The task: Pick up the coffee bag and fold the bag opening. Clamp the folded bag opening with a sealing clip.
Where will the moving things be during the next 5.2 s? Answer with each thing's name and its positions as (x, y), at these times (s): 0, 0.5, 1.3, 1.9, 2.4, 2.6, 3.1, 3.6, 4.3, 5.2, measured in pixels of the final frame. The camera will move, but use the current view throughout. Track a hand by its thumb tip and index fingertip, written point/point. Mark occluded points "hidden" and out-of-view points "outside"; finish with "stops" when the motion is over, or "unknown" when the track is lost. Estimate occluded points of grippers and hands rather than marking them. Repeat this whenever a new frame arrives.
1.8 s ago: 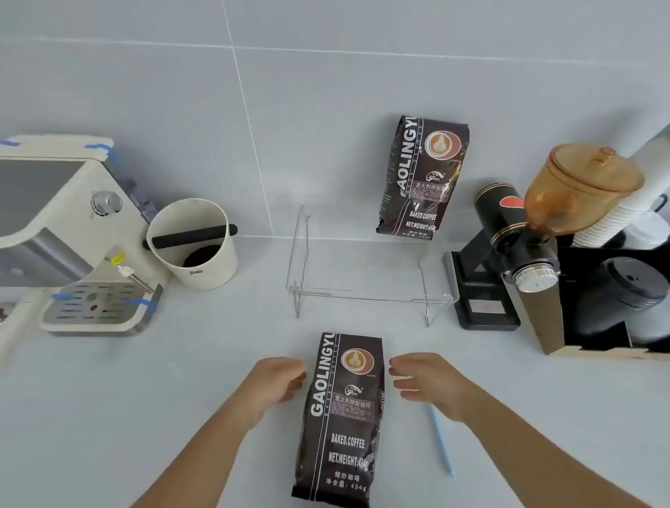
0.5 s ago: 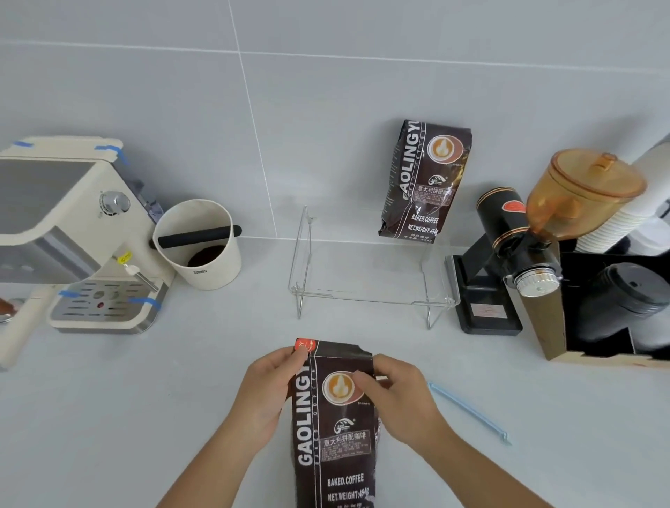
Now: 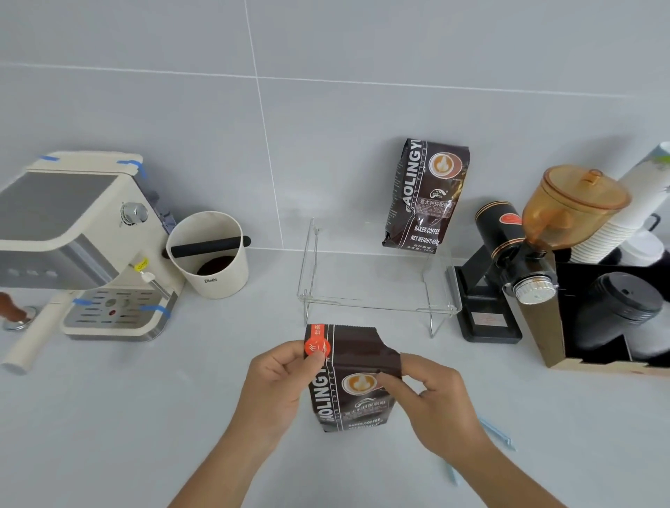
dark brown coffee bag: (352, 381) (355, 384) (355, 395) (356, 402) (360, 405) (359, 402) stops
light blue sealing clip: (488, 429) (488, 429) (488, 429) (488, 429) (488, 429) (488, 429) (488, 429) (454, 420) (438, 357) (342, 416)
left hand: (322, 355)/(333, 353) (334, 363)/(317, 321) (333, 362)/(340, 352) (337, 381)/(345, 359) (335, 384)/(345, 376) (324, 377)/(336, 372) (323, 376)/(331, 374) (320, 376)/(328, 371) (327, 370)/(339, 364) (337, 375)/(340, 375)
right hand: (383, 378)/(370, 367) (372, 366)/(369, 335) (371, 359)/(366, 358) (372, 387)/(359, 372) (376, 381)/(367, 380) (388, 375)/(375, 373) (454, 391)/(447, 379) (476, 414)/(469, 414) (438, 343)/(424, 326) (379, 351)/(359, 352)

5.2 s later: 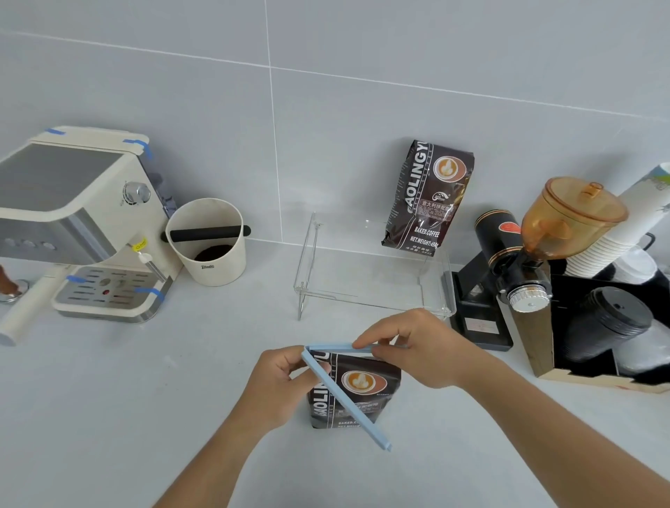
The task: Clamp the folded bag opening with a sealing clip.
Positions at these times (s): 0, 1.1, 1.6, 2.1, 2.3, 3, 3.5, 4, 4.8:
light blue sealing clip: (342, 377) (344, 356) (357, 356) (354, 366) (353, 369) (349, 371) (352, 367) (353, 360) (363, 362)
left hand: (329, 366)/(331, 367) (315, 356)/(325, 333) (311, 358)/(320, 345) (304, 366)/(313, 351) (305, 368)/(314, 353) (310, 364)/(314, 348) (318, 377)/(321, 355) (329, 368)/(330, 349) (344, 358)/(344, 351)
right hand: (372, 346)/(353, 345) (375, 398)/(358, 316) (385, 380)/(376, 332) (377, 381)/(380, 360) (386, 386)/(380, 359) (391, 367)/(380, 360) (392, 361)/(379, 355) (395, 371)/(386, 338) (394, 365)/(399, 356)

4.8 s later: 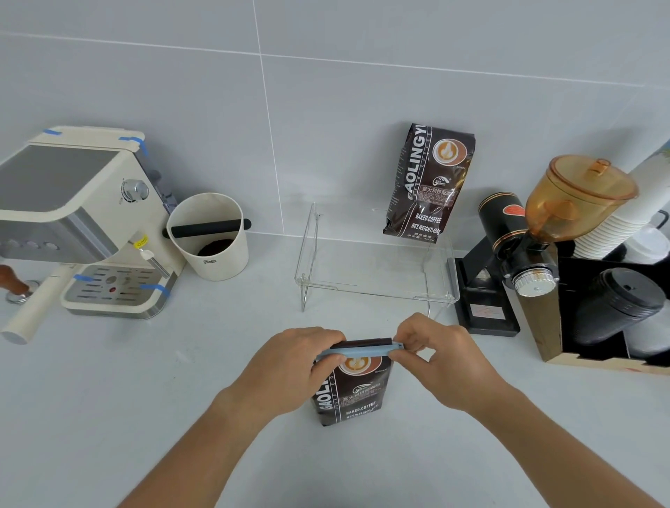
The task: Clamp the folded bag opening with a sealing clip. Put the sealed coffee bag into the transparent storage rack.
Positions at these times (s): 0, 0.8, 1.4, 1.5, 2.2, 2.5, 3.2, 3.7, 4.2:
dark brown coffee bag: (353, 385) (350, 384) (349, 361) (346, 341) (353, 190) (354, 179) (349, 177) stops
light blue sealing clip: (357, 351) (350, 356) (349, 328) (348, 301) (361, 143) (361, 140) (354, 136) (354, 126) (353, 126)
left hand: (344, 347)/(344, 341) (325, 411)/(323, 368) (323, 390)/(319, 353) (319, 370)/(314, 333) (324, 217)/(315, 184) (328, 200)/(322, 174) (328, 191)/(323, 170) (329, 191)/(328, 167) (330, 189)/(326, 186)
right hand: (395, 353)/(400, 344) (379, 400)/(372, 357) (384, 374)/(373, 344) (382, 356)/(372, 325) (383, 212)/(380, 183) (376, 199)/(374, 174) (367, 193)/(367, 171) (367, 194)/(365, 167) (367, 192)/(359, 175)

